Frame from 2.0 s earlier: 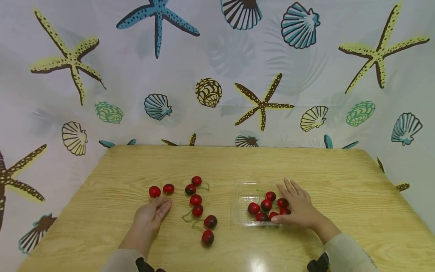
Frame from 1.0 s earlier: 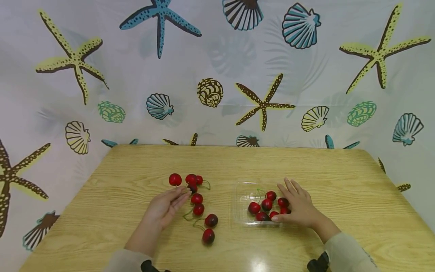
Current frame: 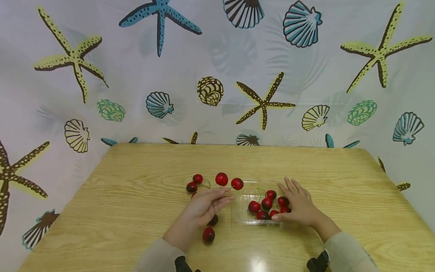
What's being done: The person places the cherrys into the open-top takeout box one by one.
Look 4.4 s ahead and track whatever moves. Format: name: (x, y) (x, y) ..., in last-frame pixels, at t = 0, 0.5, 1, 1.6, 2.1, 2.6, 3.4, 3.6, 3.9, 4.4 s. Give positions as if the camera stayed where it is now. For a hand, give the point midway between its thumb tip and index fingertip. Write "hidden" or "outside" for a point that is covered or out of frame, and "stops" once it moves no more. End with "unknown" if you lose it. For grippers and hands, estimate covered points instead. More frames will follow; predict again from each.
pair of red cherries: (230, 182) (250, 185) (256, 187) (255, 189) (254, 195) stops
left hand: (215, 184) (234, 186) (239, 186) (241, 186) (240, 186) (233, 185) (208, 186) (202, 185) (194, 185) (183, 186)

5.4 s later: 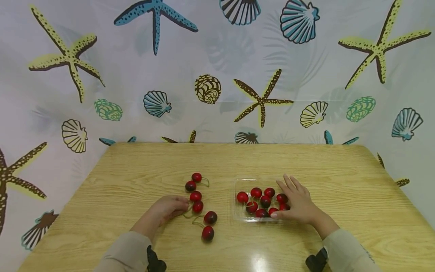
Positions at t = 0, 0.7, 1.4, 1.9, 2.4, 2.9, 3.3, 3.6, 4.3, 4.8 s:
pair of red cherries: (196, 202) (196, 202) (194, 201) (205, 192) (227, 190) (247, 193) (255, 202) (256, 204) (255, 207) (253, 208)
left hand: (181, 197) (183, 202) (180, 196) (189, 187) (208, 184) (225, 185) (233, 190) (234, 192) (235, 193) (233, 186)

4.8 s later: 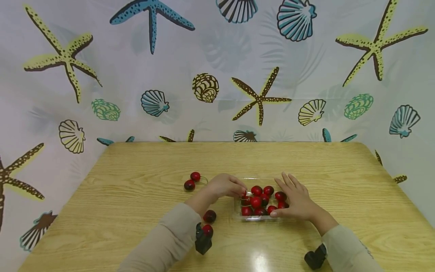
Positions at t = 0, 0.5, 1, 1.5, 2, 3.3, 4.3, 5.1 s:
pair of dark red cherries: (209, 224) (209, 224) (209, 224) (209, 224) (209, 224) (206, 225) (217, 203) (245, 191)
left hand: (231, 185) (220, 184) (205, 187) (191, 193) (187, 199) (187, 204) (195, 186) (219, 176)

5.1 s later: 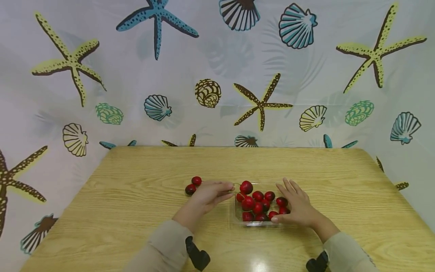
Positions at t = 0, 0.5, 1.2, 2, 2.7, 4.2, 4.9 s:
pair of dark red cherries: (247, 196) (265, 197) (274, 200) stops
left hand: (221, 180) (236, 182) (245, 186) (240, 184) (220, 180) (195, 185) (189, 183)

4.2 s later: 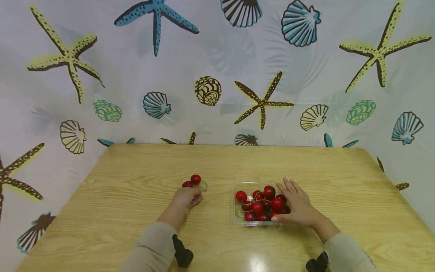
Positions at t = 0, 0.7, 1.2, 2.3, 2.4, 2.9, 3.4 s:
pair of red cherries: (192, 182) (190, 180) (191, 181) (225, 178) (228, 179) (243, 186) (250, 190)
left hand: (194, 184) (188, 181) (186, 180) (213, 181) (216, 182) (229, 187) (236, 189)

